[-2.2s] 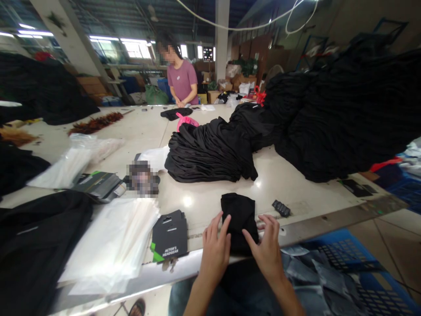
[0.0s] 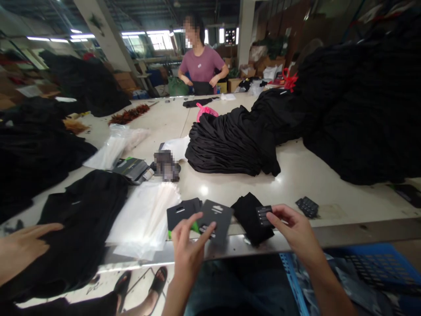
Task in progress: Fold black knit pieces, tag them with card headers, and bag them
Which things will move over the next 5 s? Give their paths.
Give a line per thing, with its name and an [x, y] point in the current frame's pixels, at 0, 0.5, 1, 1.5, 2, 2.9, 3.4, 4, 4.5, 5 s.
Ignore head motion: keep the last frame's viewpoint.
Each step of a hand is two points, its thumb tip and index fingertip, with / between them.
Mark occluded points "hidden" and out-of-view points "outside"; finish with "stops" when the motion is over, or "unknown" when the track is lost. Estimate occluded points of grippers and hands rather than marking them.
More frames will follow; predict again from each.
black knit piece: [251, 218] [254, 229] [256, 240] [274, 230] [251, 247] [248, 231] [308, 259] hidden hidden hidden
black and green header card: [214, 223] [234, 234] [255, 246] [271, 228] [255, 247] hidden hidden hidden hidden hidden
small black printed tag: [265, 216] [262, 229] [258, 241] [273, 231] [256, 245] hidden hidden hidden hidden hidden
translucent plastic bag: [143, 216] [143, 216] [142, 220] [231, 231] [241, 218] [246, 231] [299, 258] hidden hidden hidden
left hand: [199, 231]/[214, 224] [170, 215]/[172, 208] [142, 220]/[144, 218] [226, 247]/[235, 253] [232, 238]/[245, 226] [227, 228]/[245, 215] [238, 217]/[242, 217] [246, 129]/[251, 124] [243, 126]/[243, 128] [243, 135]/[240, 138]

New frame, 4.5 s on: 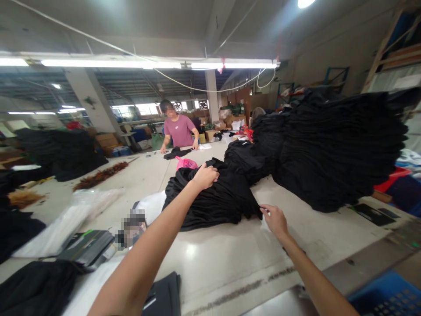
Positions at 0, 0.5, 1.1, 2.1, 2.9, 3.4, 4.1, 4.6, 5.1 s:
black knit piece: [232, 186] [231, 192] [241, 283] [240, 290] [239, 299] [237, 287] [231, 286] [231, 286] [232, 296]
black and green header card: [161, 298] [161, 298] [161, 298] [161, 298] [161, 298] [161, 298] [165, 301] [236, 276] [240, 282]
small black printed tag: hidden hidden [295, 254] [295, 254] [295, 254] [294, 249] [292, 252] [292, 255] [239, 279]
left hand: [215, 179]/[216, 180] [214, 190]/[212, 192] outside outside/[232, 315] [215, 288]/[218, 279] [246, 289]/[253, 270] outside/[178, 305] [256, 304]/[248, 280] [136, 313]/[135, 300]
right hand: [263, 209]/[259, 208] [263, 215]/[260, 213] [285, 250]/[283, 243] [260, 314]/[259, 315] [260, 295]/[263, 301] [292, 250]/[295, 244] [292, 244]/[297, 244] [288, 242]/[297, 246] [236, 279]/[245, 264]

